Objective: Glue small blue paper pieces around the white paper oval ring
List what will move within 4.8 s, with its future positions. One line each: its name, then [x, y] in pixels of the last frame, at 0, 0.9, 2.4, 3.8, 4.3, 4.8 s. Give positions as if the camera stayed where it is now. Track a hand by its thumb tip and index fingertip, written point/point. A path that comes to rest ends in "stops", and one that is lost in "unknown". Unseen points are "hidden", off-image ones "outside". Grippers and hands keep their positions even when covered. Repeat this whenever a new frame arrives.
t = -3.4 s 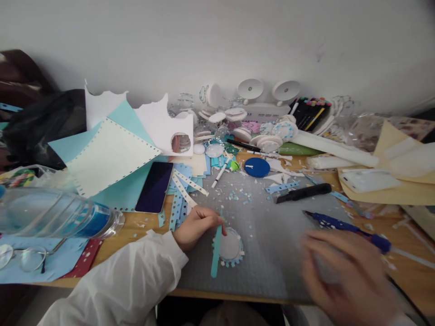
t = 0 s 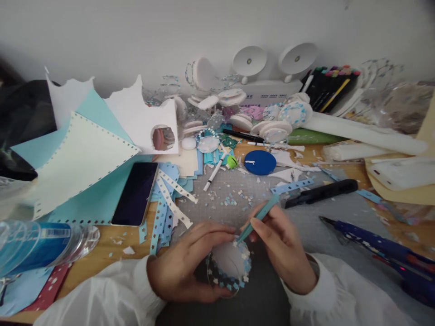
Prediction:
teal tweezers: [259, 217] [258, 215] [256, 214] [281, 234] [278, 227] [272, 222]
right hand: [253, 219]/[251, 221] [253, 217]/[251, 216] [255, 208]/[253, 210] [261, 233]/[264, 233] [259, 230]/[264, 228] [258, 225]/[261, 224]

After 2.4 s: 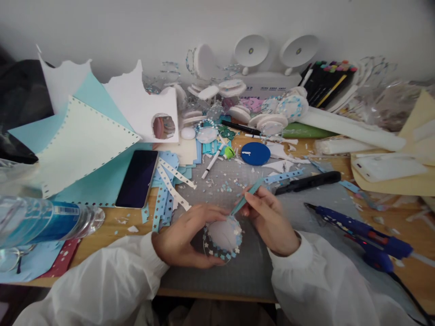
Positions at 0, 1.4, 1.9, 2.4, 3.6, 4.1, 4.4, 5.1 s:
teal tweezers: [247, 197] [267, 211] [265, 206] [260, 203] [257, 202] [249, 202] [251, 206] [255, 205]
white oval ring ornament with blue paper stars: [223, 237] [222, 238] [222, 237] [222, 239] [222, 239] [220, 248] [211, 237] [223, 240]
left hand: [221, 267]/[230, 221] [223, 268]/[230, 221] [223, 268]/[231, 220] [223, 269]/[231, 222] [223, 269]/[233, 220] [211, 280]/[226, 222] [191, 227]/[227, 224] [176, 264]/[224, 219]
right hand: [247, 192]/[245, 194] [251, 212]/[253, 210] [250, 209]/[253, 207] [249, 206]/[251, 205] [249, 204]/[251, 202] [245, 199]/[249, 208] [249, 203]/[254, 213] [254, 205]/[251, 207]

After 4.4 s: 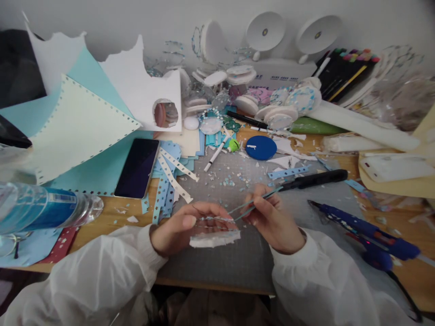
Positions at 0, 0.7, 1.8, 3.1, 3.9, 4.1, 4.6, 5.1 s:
teal tweezers: [257, 201] [262, 201] [259, 217] [258, 217] [261, 228] [262, 229] [261, 228] [260, 212]
white oval ring ornament with blue paper stars: [215, 232] [228, 235] [227, 221] [221, 226] [224, 232] [224, 233] [226, 232] [224, 223]
left hand: [195, 221]/[231, 219] [179, 260]/[228, 214] [221, 224]/[219, 226] [203, 209]/[221, 209] [212, 217]/[221, 213] [213, 218]/[220, 213] [216, 224]/[218, 196] [194, 193]/[195, 213]
right hand: [255, 198]/[259, 209] [261, 201]/[257, 202] [247, 223]/[249, 217] [237, 221]/[243, 227] [240, 230]/[247, 236] [241, 230]/[247, 237] [241, 230]/[247, 236] [239, 216]/[246, 222]

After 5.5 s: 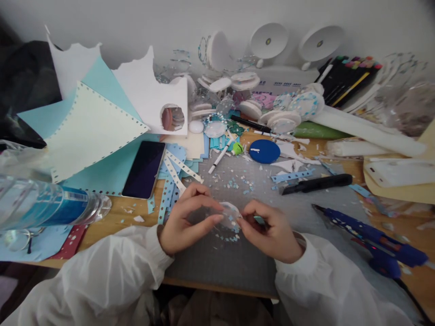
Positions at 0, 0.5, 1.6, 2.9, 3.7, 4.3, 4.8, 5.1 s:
teal tweezers: [259, 221] [259, 229] [261, 210] [278, 192] [267, 190] [264, 192] [267, 189] [258, 197]
white oval ring ornament with blue paper stars: [228, 222] [228, 220] [224, 222] [226, 213] [227, 215] [224, 217] stops
tiny blue paper star: hidden hidden hidden hidden hidden [241, 179] [235, 180] [224, 192]
left hand: [220, 216]/[223, 211] [219, 217]/[220, 217] [226, 266]/[228, 201] [227, 244]/[228, 192] [229, 247]/[231, 195] [231, 249]/[232, 194] [209, 209]/[220, 199] [215, 205]/[219, 193]
right hand: [238, 220]/[245, 226] [237, 222]/[239, 224] [237, 211]/[245, 220] [259, 183]/[260, 181] [252, 186]/[259, 189] [251, 187]/[257, 189] [253, 186]/[265, 191] [248, 194]/[259, 197]

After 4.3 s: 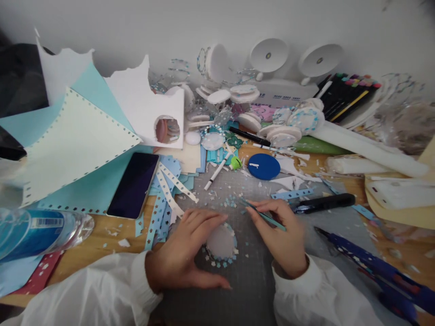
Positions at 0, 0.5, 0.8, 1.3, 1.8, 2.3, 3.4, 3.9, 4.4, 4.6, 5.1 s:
blue hot glue gun: [383, 270] [383, 270] [383, 270] [383, 270] [383, 270] [383, 270] [383, 270] [373, 257] [360, 241] [354, 233] [277, 231]
teal tweezers: [266, 216] [269, 215] [260, 224] [257, 233] [259, 235] [258, 235] [197, 267] [187, 267] [190, 271] [190, 271] [195, 281]
tiny blue paper star: [241, 199] [234, 201] [221, 216] [217, 226] [218, 228] [218, 233] [197, 213] [204, 216] [209, 223] [209, 224] [215, 234]
left hand: [228, 287]/[230, 220] [204, 237]/[217, 228] [211, 232]/[216, 219] [212, 228]/[215, 231] [214, 234]/[217, 235] [213, 234]/[217, 233] [205, 232]/[199, 252] [205, 231]/[196, 253] [208, 240]/[200, 262] [209, 241]/[202, 263] [217, 253]/[202, 275]
right hand: [251, 209]/[258, 212] [254, 210]/[267, 216] [248, 220]/[261, 224] [243, 231]/[257, 234] [245, 234]/[258, 236] [246, 235]/[262, 236] unknown

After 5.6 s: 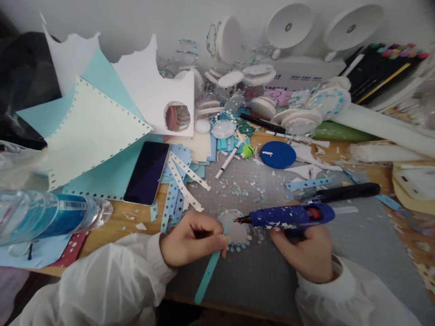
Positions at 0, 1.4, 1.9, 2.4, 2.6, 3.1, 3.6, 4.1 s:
blue hot glue gun: [294, 217] [311, 218] [346, 230] [413, 253] stops
teal tweezers: [212, 264] [212, 260] [208, 255] [211, 254] [213, 257] [287, 241] [289, 197] [288, 201]
tiny blue paper star: [230, 220] [227, 216] [223, 211] [218, 203] [214, 201] [236, 204] [250, 205] [247, 210]
left hand: [233, 239]/[220, 262] [232, 236]/[221, 258] [224, 226]/[220, 247] [218, 216]/[221, 238] [217, 216]/[210, 238] [224, 220]/[223, 241] [222, 215]/[223, 222] [228, 221]/[227, 229]
right hand: [274, 223]/[273, 220] [287, 216]/[295, 214] unknown

